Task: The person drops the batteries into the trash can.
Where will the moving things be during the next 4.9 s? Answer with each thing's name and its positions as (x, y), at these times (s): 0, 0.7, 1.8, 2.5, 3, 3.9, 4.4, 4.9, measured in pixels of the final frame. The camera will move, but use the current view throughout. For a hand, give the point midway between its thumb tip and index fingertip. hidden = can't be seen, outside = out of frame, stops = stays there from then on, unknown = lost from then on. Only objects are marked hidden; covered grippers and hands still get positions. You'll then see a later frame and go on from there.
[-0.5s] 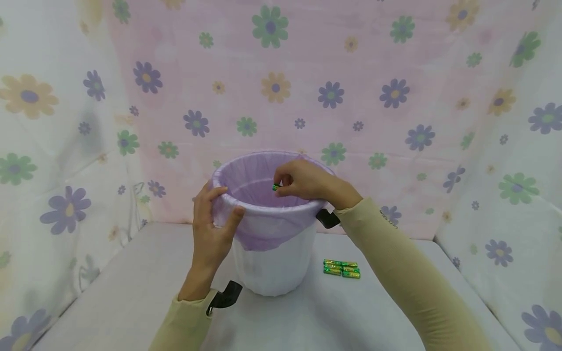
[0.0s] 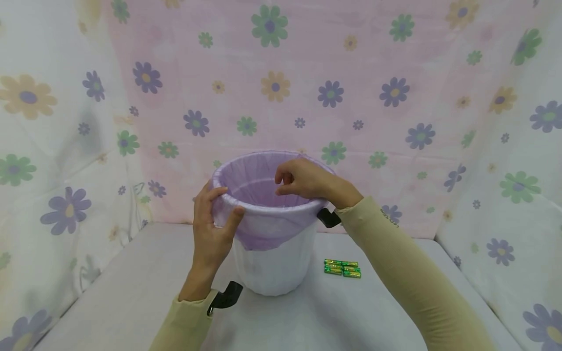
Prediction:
right hand: (272, 189) (288, 182) (338, 234) (339, 266) (338, 278) (341, 281) (339, 285) (339, 287)

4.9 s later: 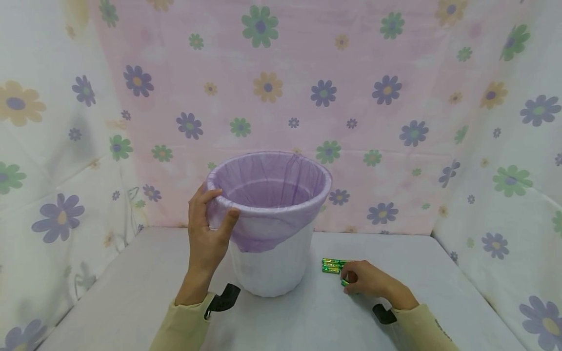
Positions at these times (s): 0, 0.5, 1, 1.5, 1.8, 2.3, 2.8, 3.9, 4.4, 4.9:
green and gold battery: (346, 283) (344, 277) (344, 262) (339, 220) (328, 193) (295, 179) (281, 179) hidden hidden hidden
right hand: (336, 286) (335, 279) (335, 266) (331, 225) (319, 199) (289, 182) (275, 184) (274, 182) (292, 178) (323, 189)

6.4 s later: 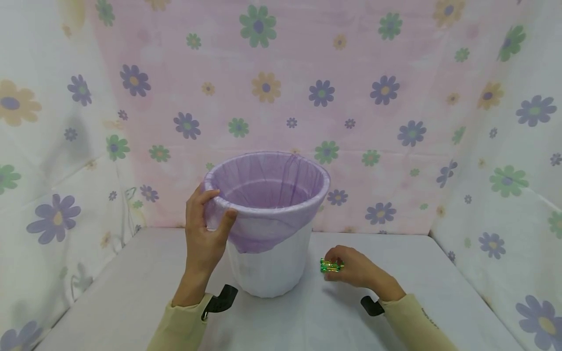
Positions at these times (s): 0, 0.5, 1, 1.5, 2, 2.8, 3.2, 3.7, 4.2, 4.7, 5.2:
green and gold battery: (329, 270) (329, 271) (330, 273) (328, 282) (327, 284) (334, 262) (338, 238) (330, 195) (303, 178) (284, 182) (279, 187)
right hand: (319, 270) (316, 276) (318, 278) (318, 285) (318, 288) (326, 268) (329, 243) (322, 199) (296, 183) (279, 187) (274, 190)

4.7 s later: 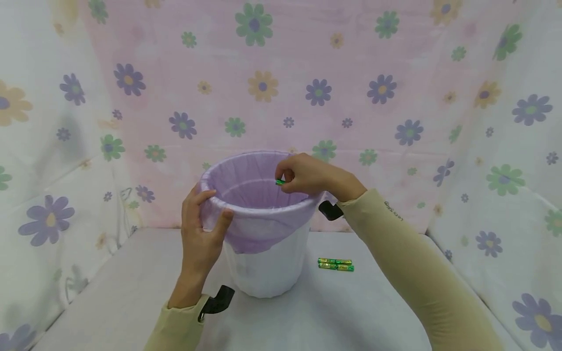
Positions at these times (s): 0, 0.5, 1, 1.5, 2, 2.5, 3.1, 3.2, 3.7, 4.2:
right hand: (276, 187) (271, 190) (269, 187) (282, 175) (312, 179) (335, 206) (332, 251) (332, 255) (333, 273) (334, 275)

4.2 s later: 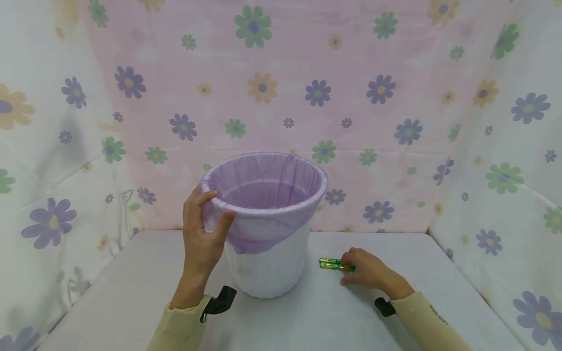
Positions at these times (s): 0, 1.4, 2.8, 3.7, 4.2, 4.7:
green and gold battery: (347, 268) (343, 277) (337, 186) (280, 180) (271, 186) (269, 187)
right hand: (335, 275) (336, 279) (331, 191) (275, 184) (265, 192) (263, 191)

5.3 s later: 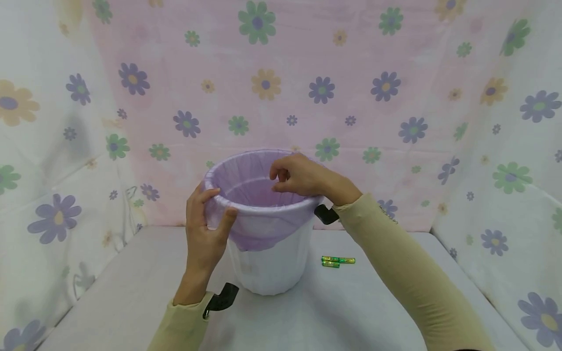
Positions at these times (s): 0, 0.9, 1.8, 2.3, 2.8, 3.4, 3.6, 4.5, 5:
green and gold battery: (330, 264) (330, 264) (330, 264) (330, 264) (330, 264) (330, 266) (329, 270) (325, 277) (327, 272)
right hand: (269, 186) (323, 196) (326, 248) (324, 261) (319, 267) (319, 270) (319, 273) (319, 280) (321, 274)

